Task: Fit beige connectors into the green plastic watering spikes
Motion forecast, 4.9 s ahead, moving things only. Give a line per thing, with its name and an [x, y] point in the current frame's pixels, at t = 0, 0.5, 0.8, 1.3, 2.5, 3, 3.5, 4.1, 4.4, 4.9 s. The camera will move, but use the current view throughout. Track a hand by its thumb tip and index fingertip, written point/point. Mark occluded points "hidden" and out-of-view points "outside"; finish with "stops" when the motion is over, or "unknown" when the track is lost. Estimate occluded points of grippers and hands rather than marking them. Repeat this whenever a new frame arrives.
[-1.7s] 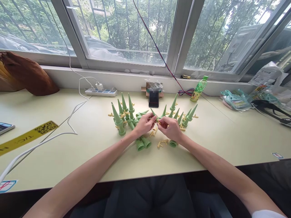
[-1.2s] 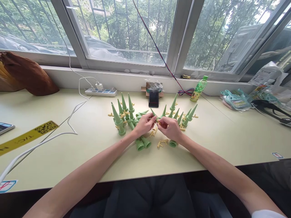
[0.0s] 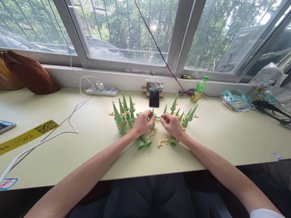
green plastic watering spike: [153, 119] [152, 121] [152, 122] [153, 128] [153, 129] [153, 129] [153, 130] [154, 131] [155, 130] [152, 114]
beige plastic connector: hidden hidden hidden hidden hidden [172, 125] [166, 119] [170, 123] stops
left hand: [155, 116]/[153, 119] [154, 119]/[154, 113] [154, 120]/[154, 117] [155, 121]/[155, 125] [157, 118]/[154, 123] [158, 119]/[154, 124] [159, 118]/[153, 128] [159, 123]/[154, 131] [159, 123]/[155, 128] [155, 114]/[156, 116]
right hand: [161, 119]/[161, 120] [162, 118]/[161, 119] [164, 117]/[163, 119] [160, 119]/[165, 126] [181, 139]/[174, 131] [181, 136]/[173, 131] [161, 117]/[158, 119] [161, 119]/[160, 118] [162, 117]/[160, 117] [163, 115]/[161, 118]

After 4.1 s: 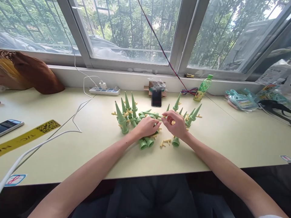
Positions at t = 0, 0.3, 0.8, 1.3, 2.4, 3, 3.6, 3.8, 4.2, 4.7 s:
green plastic watering spike: [156, 130] [157, 129] [154, 114] stops
beige plastic connector: [173, 122] [172, 122] [172, 122] hidden [160, 117] stops
left hand: [161, 123]/[156, 130] [161, 122]/[158, 127] [157, 114]/[159, 115] [157, 112]/[158, 113] [157, 113]/[159, 113] [158, 115]/[160, 115] stops
right hand: [164, 118]/[163, 118] [164, 116]/[162, 116] [165, 115]/[163, 117] [165, 115]/[163, 116] [160, 118]/[160, 117] [160, 117]/[165, 125] [160, 118]/[162, 123] [158, 120]/[160, 119] [160, 117]/[163, 125] [159, 118]/[163, 126]

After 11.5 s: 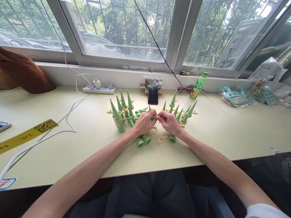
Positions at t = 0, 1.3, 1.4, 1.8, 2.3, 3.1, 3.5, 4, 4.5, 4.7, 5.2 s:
left hand: [156, 118]/[156, 118] [156, 119]/[156, 119] [156, 119]/[156, 119] [154, 117]/[154, 115] [156, 119]/[156, 117] [157, 120]/[156, 116] [157, 118]/[157, 108] [156, 117]/[158, 108] [155, 116]/[156, 104] [156, 117]/[156, 106] [155, 113]/[156, 108]
right hand: [157, 117]/[157, 119] [157, 117]/[158, 120] [156, 117]/[158, 121] [158, 115]/[157, 117] [158, 116]/[158, 119] [159, 116]/[161, 121] [158, 115]/[161, 120] [161, 111]/[161, 114] [160, 112]/[160, 116] [159, 113]/[159, 118] [156, 117]/[155, 121]

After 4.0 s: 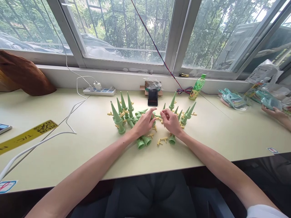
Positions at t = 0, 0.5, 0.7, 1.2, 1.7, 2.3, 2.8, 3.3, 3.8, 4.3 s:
left hand: [156, 119]/[158, 110] [155, 118]/[155, 106] [156, 118]/[156, 107] [154, 115]/[155, 110] [149, 112]/[150, 114] [151, 113]/[151, 115] [153, 115]/[153, 116] stops
right hand: [161, 113]/[161, 115] [160, 114]/[160, 117] [159, 115]/[159, 120] [156, 119]/[155, 122] [168, 126]/[168, 130] [185, 128]/[179, 126] [184, 126]/[177, 123] [184, 125]/[177, 123] [186, 126]/[180, 127] [189, 131]/[180, 130]

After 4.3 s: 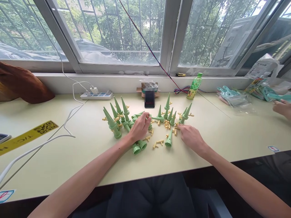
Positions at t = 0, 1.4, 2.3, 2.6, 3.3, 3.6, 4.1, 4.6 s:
green plastic watering spike: [150, 124] [150, 124] [150, 123] [150, 123] [152, 122] [161, 107] stops
left hand: [150, 118]/[151, 118] [150, 119]/[151, 118] [152, 122]/[151, 119] [151, 119]/[151, 119] [149, 121]/[153, 120] [149, 121]/[151, 122] [149, 122]/[151, 124] [150, 124]/[151, 127]
right hand: [187, 132]/[178, 131] [181, 131]/[175, 130] [176, 132]/[171, 131] [169, 125]/[163, 123] [153, 123]/[148, 118] [162, 109]/[161, 105] [159, 102]/[159, 102] [160, 104]/[158, 105]

